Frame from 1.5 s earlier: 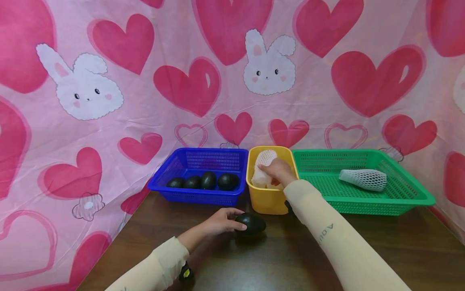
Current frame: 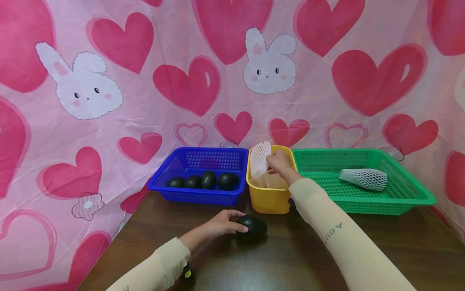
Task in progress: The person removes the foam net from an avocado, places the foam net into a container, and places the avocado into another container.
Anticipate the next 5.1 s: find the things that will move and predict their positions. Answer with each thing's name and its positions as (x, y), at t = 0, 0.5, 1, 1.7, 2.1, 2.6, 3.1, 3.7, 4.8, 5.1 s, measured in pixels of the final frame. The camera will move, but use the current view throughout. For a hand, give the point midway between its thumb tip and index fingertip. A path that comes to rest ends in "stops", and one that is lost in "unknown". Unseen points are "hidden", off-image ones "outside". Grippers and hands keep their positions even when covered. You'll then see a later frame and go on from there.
dark green avocado: (251, 226) (250, 226) (251, 227) (250, 223) (240, 211) (223, 186) (209, 171) (204, 171) (204, 181) (204, 183)
left hand: (247, 227) (246, 227) (246, 227) (245, 223) (235, 210) (218, 187) (205, 171) (201, 171) (209, 184) (208, 185)
right hand: (270, 163) (270, 173) (269, 172) (272, 165) (274, 158) (270, 155) (252, 173) (232, 202) (232, 196) (233, 195)

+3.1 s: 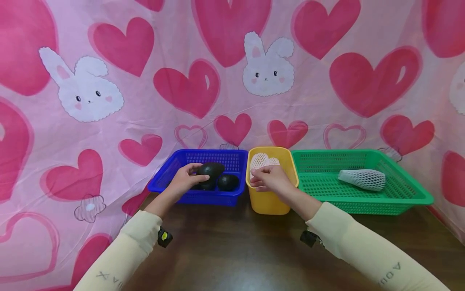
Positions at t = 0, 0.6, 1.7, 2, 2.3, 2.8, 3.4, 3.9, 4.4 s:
dark green avocado: (209, 172) (204, 172) (203, 182) (204, 184) (205, 186) (207, 186) stops
left hand: (204, 172) (201, 172) (209, 185) (208, 186) (207, 187) (205, 187) (205, 189) (205, 189) (204, 182)
right hand: (251, 173) (232, 203) (232, 196) (233, 196) (233, 196) (233, 196) (233, 196) (233, 196) (235, 200)

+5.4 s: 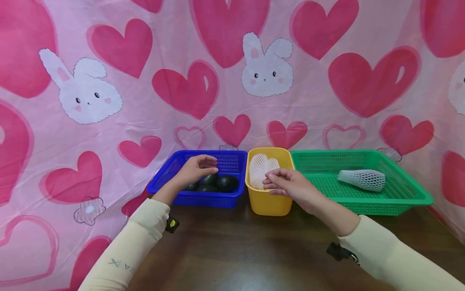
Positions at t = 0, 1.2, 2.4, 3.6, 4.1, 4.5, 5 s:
left hand: (217, 167) (292, 200) (312, 201) unknown
right hand: (267, 178) (349, 160) (365, 172) unknown

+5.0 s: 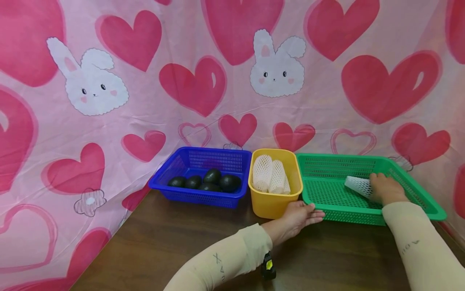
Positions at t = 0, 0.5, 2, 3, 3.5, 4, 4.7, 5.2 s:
white foam net: (362, 187) (362, 185) (355, 167) (327, 181) (307, 198) (291, 214) (272, 235) (272, 237)
dark green avocado: (368, 188) (368, 187) (364, 169) (336, 183) (316, 200) (299, 216) (281, 236) (279, 238)
left hand: (317, 207) (316, 207) (315, 212) (286, 215) (272, 212) (260, 215) (256, 220) (252, 223)
right hand: (377, 191) (377, 191) (367, 175) (338, 186) (316, 203) (302, 218) (282, 241) (280, 243)

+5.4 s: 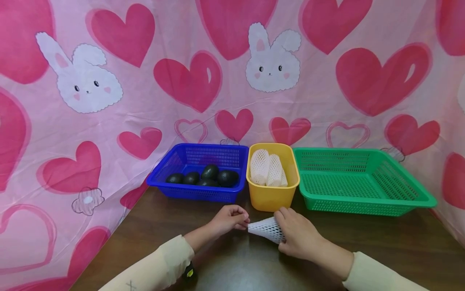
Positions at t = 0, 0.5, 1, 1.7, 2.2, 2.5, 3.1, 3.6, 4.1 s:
dark green avocado: (277, 230) (278, 228) (282, 228) (282, 227) (281, 227) (279, 227) (277, 227) (274, 226) (269, 224)
left hand: (249, 219) (249, 225) (251, 225) (257, 223) (260, 229) (258, 230) (255, 230) (250, 229) (262, 228)
right hand: (278, 236) (279, 231) (288, 230) (289, 230) (288, 229) (287, 230) (289, 231) (291, 231) (293, 229)

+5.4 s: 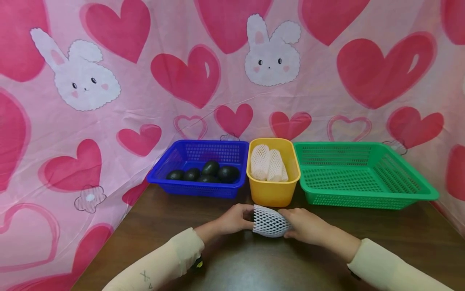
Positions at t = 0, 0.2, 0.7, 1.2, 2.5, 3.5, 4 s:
white foam net: (271, 221) (271, 221) (271, 222) (276, 220) (293, 194) (276, 165) (270, 171)
dark green avocado: (267, 221) (266, 221) (265, 221) (260, 219) (252, 217) stops
left hand: (260, 224) (260, 223) (259, 227) (257, 221) (248, 218) stops
right hand: (282, 230) (281, 230) (281, 229) (289, 225) (306, 199) (290, 170) (283, 175)

